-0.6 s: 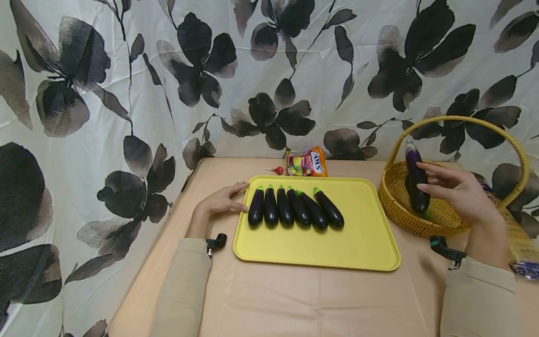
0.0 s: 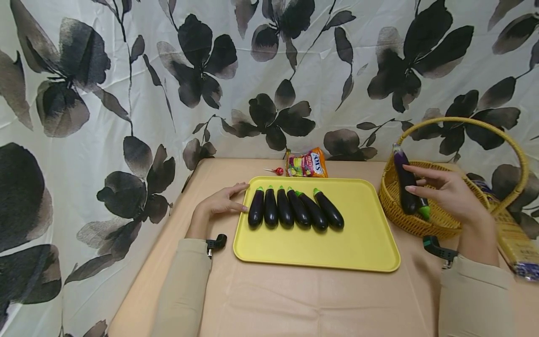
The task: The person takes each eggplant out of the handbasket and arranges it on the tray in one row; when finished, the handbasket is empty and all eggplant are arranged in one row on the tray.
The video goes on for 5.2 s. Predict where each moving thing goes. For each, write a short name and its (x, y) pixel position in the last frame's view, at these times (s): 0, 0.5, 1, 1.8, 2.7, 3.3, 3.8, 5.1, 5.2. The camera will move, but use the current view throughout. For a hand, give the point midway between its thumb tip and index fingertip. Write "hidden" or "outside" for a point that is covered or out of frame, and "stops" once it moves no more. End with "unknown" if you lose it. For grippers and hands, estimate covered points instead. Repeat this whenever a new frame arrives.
long purple eggplant with pale stem: (406, 182) (379, 183) (359, 190) (349, 206) (344, 211) stops
right hand: (408, 178) (378, 179) (355, 186) (343, 202) (339, 206) (338, 205) (356, 184) (415, 190) (415, 193)

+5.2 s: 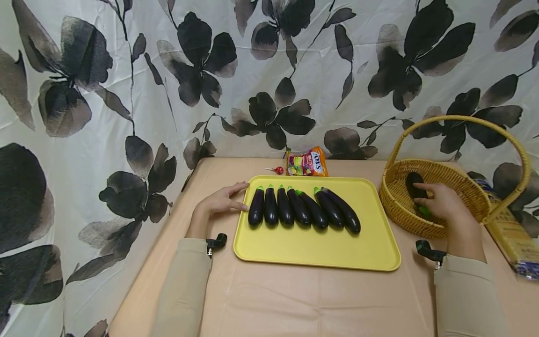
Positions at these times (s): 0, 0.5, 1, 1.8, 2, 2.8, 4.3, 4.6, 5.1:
dark eggplant with green stem: (417, 192) (417, 192) (418, 187) (418, 172) (418, 172) (415, 169) (379, 193) (373, 197) (368, 197)
right hand: (416, 191) (415, 195) (420, 187) (431, 176) (432, 173) (436, 156) (383, 174) (375, 177) (365, 180)

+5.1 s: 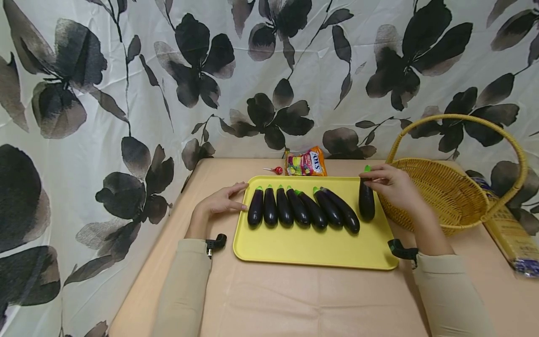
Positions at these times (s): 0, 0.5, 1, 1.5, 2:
dark eggplant with green stem: (366, 197) (363, 199) (362, 205) (361, 209) (361, 210)
right hand: (364, 179) (356, 181) (351, 185) (347, 192) (345, 196)

